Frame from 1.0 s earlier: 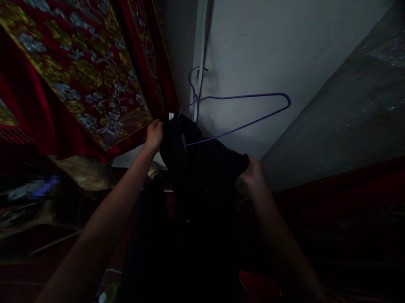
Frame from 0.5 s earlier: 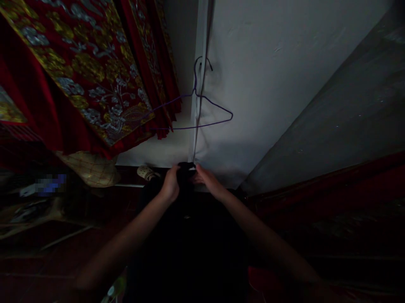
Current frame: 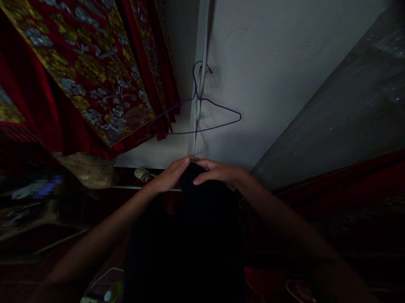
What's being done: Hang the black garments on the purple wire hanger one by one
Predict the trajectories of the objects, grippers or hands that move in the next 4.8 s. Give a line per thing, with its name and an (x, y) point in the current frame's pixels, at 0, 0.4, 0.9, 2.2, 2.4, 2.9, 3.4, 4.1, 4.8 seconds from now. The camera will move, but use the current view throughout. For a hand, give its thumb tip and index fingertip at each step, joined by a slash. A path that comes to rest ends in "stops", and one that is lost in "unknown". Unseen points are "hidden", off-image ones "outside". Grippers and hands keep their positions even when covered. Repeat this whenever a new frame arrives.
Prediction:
black garment: (201, 210) (190, 190) (201, 185) (202, 174) (200, 174) (204, 170) (201, 169) (199, 171) (195, 175)
purple wire hanger: (195, 114) (195, 114) (195, 114) (198, 108) (198, 107) (201, 108) (200, 108) (200, 109) (167, 101)
left hand: (191, 163)/(197, 168) (167, 166)/(161, 172) (148, 137)/(156, 132) (159, 103)/(156, 112) (162, 105)/(161, 111) (169, 118)/(170, 116) (171, 118)/(172, 122) (170, 113)/(170, 117) (157, 105)/(155, 107)
right hand: (196, 177)/(192, 175) (216, 138)/(208, 132) (226, 141)/(220, 140) unknown

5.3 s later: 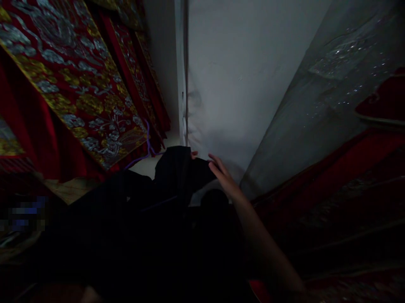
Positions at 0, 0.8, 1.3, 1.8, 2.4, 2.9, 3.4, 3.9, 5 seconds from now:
black garment: (187, 190) (187, 195) (186, 198) (175, 194) (188, 189) (186, 188) (188, 188) stops
purple wire hanger: (170, 127) (185, 132) (189, 129) stops
right hand: (208, 164)/(208, 159) (238, 136)/(229, 139) (199, 180)/(200, 187) (189, 200)/(193, 210) (190, 194)/(190, 205) (188, 201)/(186, 209) (189, 199)/(186, 207) (197, 131)/(194, 138) (190, 158)/(187, 167)

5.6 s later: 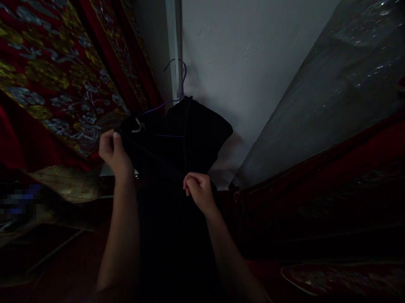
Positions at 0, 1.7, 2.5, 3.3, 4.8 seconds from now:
black garment: (174, 181) (176, 205) (175, 222) (180, 223) (180, 209)
left hand: (117, 134)/(118, 134) (147, 162)/(149, 162) (172, 172)/(175, 176) (171, 169)/(173, 171) (142, 176)/(141, 180)
right hand: (185, 180)/(184, 189) (192, 172)/(190, 180) (173, 179)/(176, 181) (188, 174)/(189, 177) (191, 152)/(199, 163)

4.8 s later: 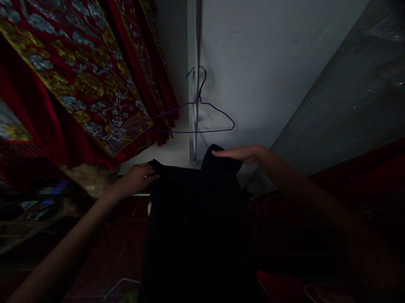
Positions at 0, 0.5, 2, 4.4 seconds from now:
black garment: (196, 210) (189, 209) (205, 189) (204, 184)
left hand: (159, 176)/(157, 180) (156, 174)/(157, 175) (161, 138)/(159, 141) (157, 126)/(160, 126)
right hand: (208, 154)/(215, 166) (230, 182)/(227, 185) (229, 141)/(232, 146) (256, 122)/(239, 131)

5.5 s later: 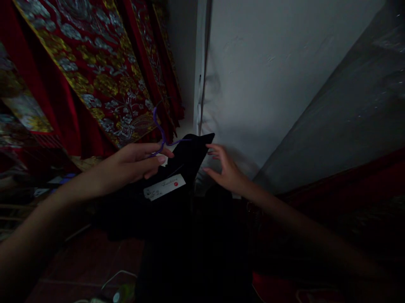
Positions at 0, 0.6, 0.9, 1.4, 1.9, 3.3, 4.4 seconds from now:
black garment: (168, 210) (189, 212) (193, 202) (201, 190) (190, 174) (198, 168) (199, 173)
purple wire hanger: (166, 153) (174, 146) (191, 131) (202, 127) (189, 106) (200, 116) (200, 116)
left hand: (167, 158)/(174, 159) (161, 136)/(163, 132) (174, 174)/(182, 159) (141, 154)/(146, 156) (141, 137)/(152, 131) (195, 143)/(202, 148) (203, 187)/(202, 175)
right hand: (205, 168)/(206, 143) (235, 151)/(233, 159) (252, 136)/(249, 144) (273, 125)/(271, 132) (249, 89)/(249, 100) (263, 135)/(268, 137) (202, 180)/(205, 190)

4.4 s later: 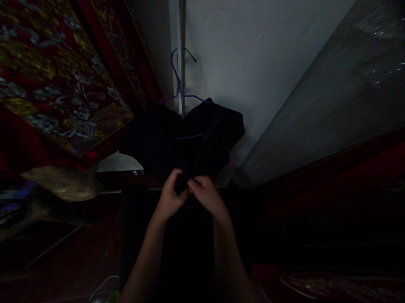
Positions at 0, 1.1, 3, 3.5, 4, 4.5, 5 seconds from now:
black garment: (184, 173) (182, 167) (168, 173) (187, 190) (194, 219) (183, 219) (192, 200)
left hand: (188, 188)/(186, 176) (189, 178)/(184, 178) unknown
right hand: (187, 181)/(191, 191) (191, 171)/(186, 182) (188, 155)/(189, 166) (198, 183)/(199, 195) (184, 195)/(187, 175) (189, 185)/(185, 184) (206, 144)/(206, 140)

